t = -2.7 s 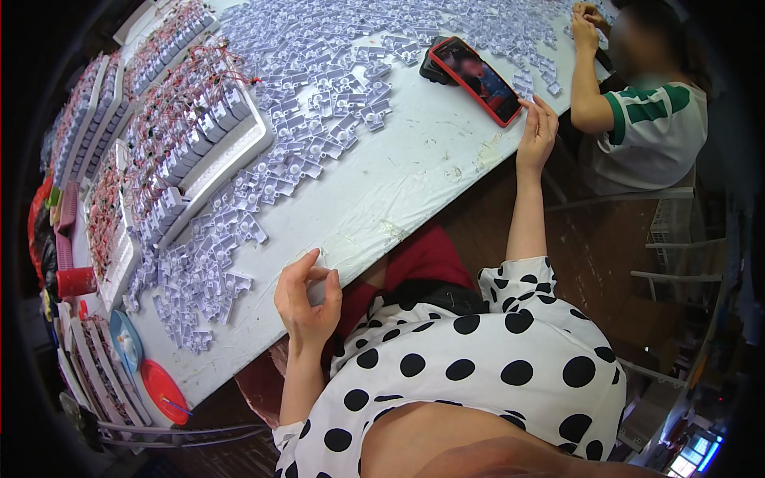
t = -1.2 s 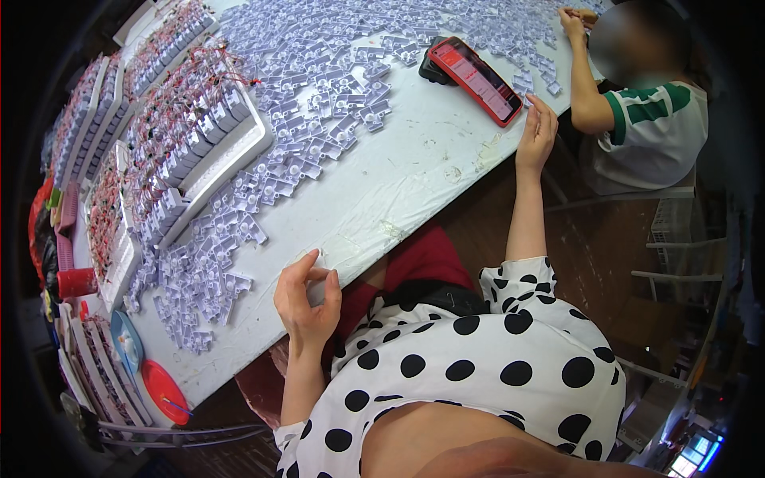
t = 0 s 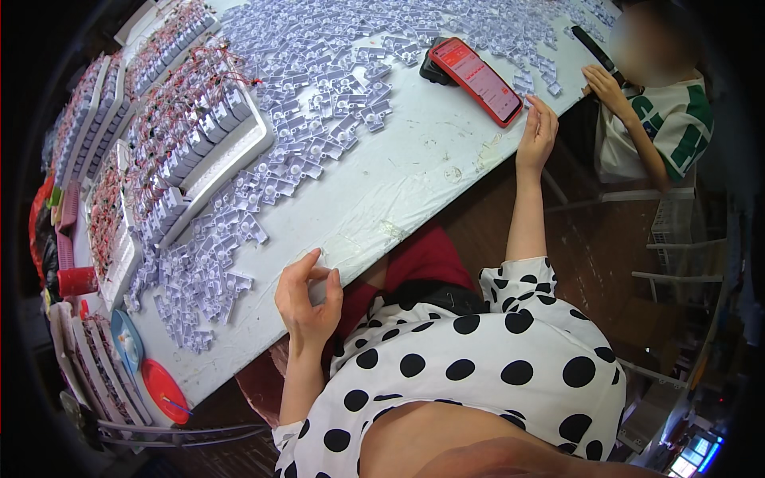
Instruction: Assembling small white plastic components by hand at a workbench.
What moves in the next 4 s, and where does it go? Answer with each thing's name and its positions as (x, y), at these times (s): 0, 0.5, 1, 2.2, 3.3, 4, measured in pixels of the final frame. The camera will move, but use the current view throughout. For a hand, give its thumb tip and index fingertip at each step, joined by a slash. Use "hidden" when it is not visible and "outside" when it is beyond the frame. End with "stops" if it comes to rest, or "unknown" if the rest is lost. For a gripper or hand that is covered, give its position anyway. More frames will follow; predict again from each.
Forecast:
left hand: (328, 270)/(314, 250) (331, 270)/(315, 250) (326, 266)/(313, 247) (138, 285)/(128, 278) (121, 240)/(119, 232) (98, 279)/(97, 280)
right hand: (532, 108)/(528, 97) (520, 104)/(523, 91) (508, 104)/(518, 85) (326, 224)/(308, 203) (325, 227)/(309, 207) (334, 235)/(316, 210)

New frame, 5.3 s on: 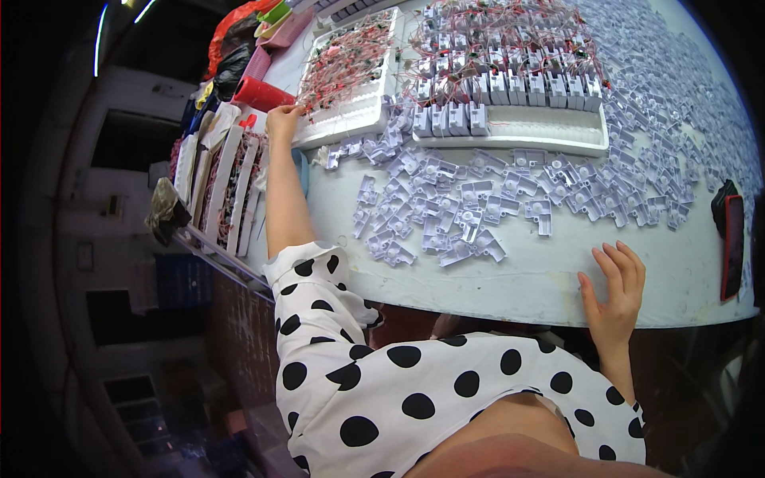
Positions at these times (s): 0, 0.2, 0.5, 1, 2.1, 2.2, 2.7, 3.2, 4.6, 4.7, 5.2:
small grey motor with blue cap and wires: (300, 109) (289, 110) (287, 122) hidden (277, 107) (409, 148) (621, 259) (606, 280) (588, 286) (587, 289) (585, 303)
left hand: (301, 108)/(296, 108) (282, 104)/(279, 107) (278, 108)/(273, 110) (303, 109)/(299, 107) (260, 93)/(259, 86) (404, 120)/(403, 100) (620, 244)/(622, 226) (586, 272)/(593, 249) (575, 291)/(580, 266) (571, 290)/(579, 269) (558, 306)/(569, 289)
right hand: (586, 277)/(598, 252) (588, 277)/(597, 252) (587, 277)/(597, 254) (588, 278)/(598, 253) (587, 276)/(595, 258) (597, 277)/(609, 257) (663, 271)/(665, 247) (605, 297)/(617, 275) (596, 302)/(600, 282) (596, 304)/(600, 284) (593, 316)/(593, 297)

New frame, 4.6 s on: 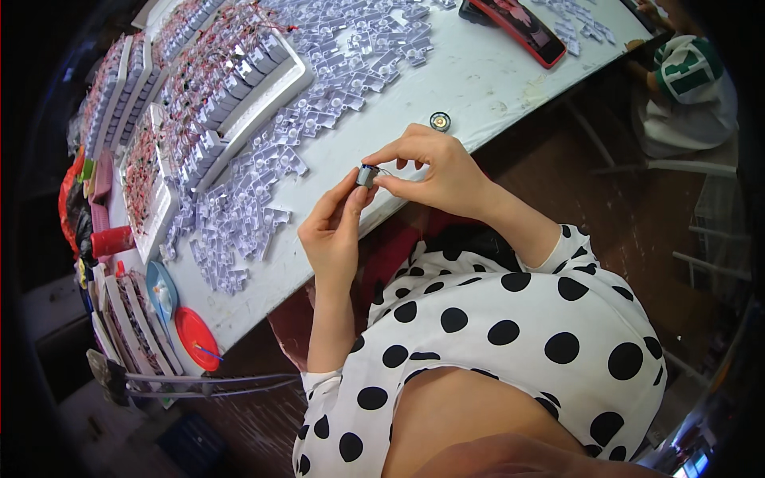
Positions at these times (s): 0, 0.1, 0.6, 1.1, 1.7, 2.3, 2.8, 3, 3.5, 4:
small grey motor with blue cap and wires: (366, 176) (368, 179) (376, 189) (384, 139) (380, 151) (355, 177) (348, 195) (348, 193) (349, 191) (353, 186)
white plastic housing half: (290, 161) (290, 161) (290, 161) (290, 161) (303, 175) (331, 194) (343, 206) stops
left hand: (359, 189)/(352, 168) (356, 192)/(352, 171) (358, 213)/(358, 193) (291, 179)/(274, 155) (314, 185)/(293, 150) (340, 206)/(327, 170) (361, 213)/(335, 178) (363, 210)/(334, 179) (358, 213)/(334, 182) (355, 206)/(343, 186)
right hand: (382, 180)/(370, 163) (385, 181)/(371, 164) (395, 192)/(379, 179) (402, 148)/(390, 129) (396, 161)/(384, 140) (375, 183)/(363, 164) (366, 195)/(355, 184) (367, 194)/(357, 183) (376, 196)/(356, 181) (378, 189)/(384, 183)

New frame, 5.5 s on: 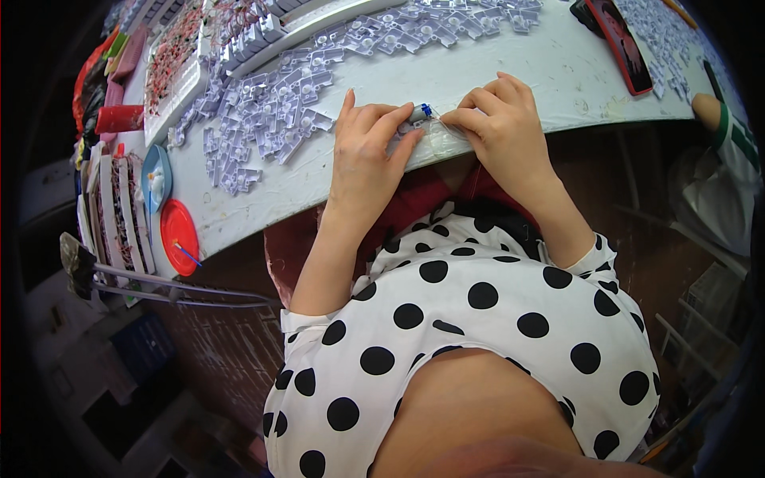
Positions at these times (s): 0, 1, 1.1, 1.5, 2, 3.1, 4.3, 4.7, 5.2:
small grey motor with blue cap and wires: (420, 114) (417, 117) (417, 118) (414, 119) hidden hidden (410, 113) (403, 114) (402, 113)
white plastic housing half: (409, 125) (408, 129) (409, 128) (406, 129) hidden hidden (391, 134) (381, 135) (379, 135)
white plastic housing cover: hidden hidden hidden (201, 104) (189, 106) (219, 103) (379, 122) (367, 120) (368, 128)
left hand: (418, 133)/(413, 107) (196, 152)/(190, 145) (200, 135)/(192, 129) (200, 116)/(193, 109) (181, 115)/(177, 111) (204, 109)/(202, 99) (378, 152)/(373, 126) (361, 146)/(353, 119) (365, 153)/(361, 123)
right hand: (462, 124)/(452, 118) (432, 126)/(423, 116) (433, 125)/(424, 115) (434, 127)/(423, 114) (401, 141)/(387, 129) (411, 141)/(397, 129) (446, 122)/(437, 100) (454, 126)/(450, 120) (452, 127)/(449, 126)

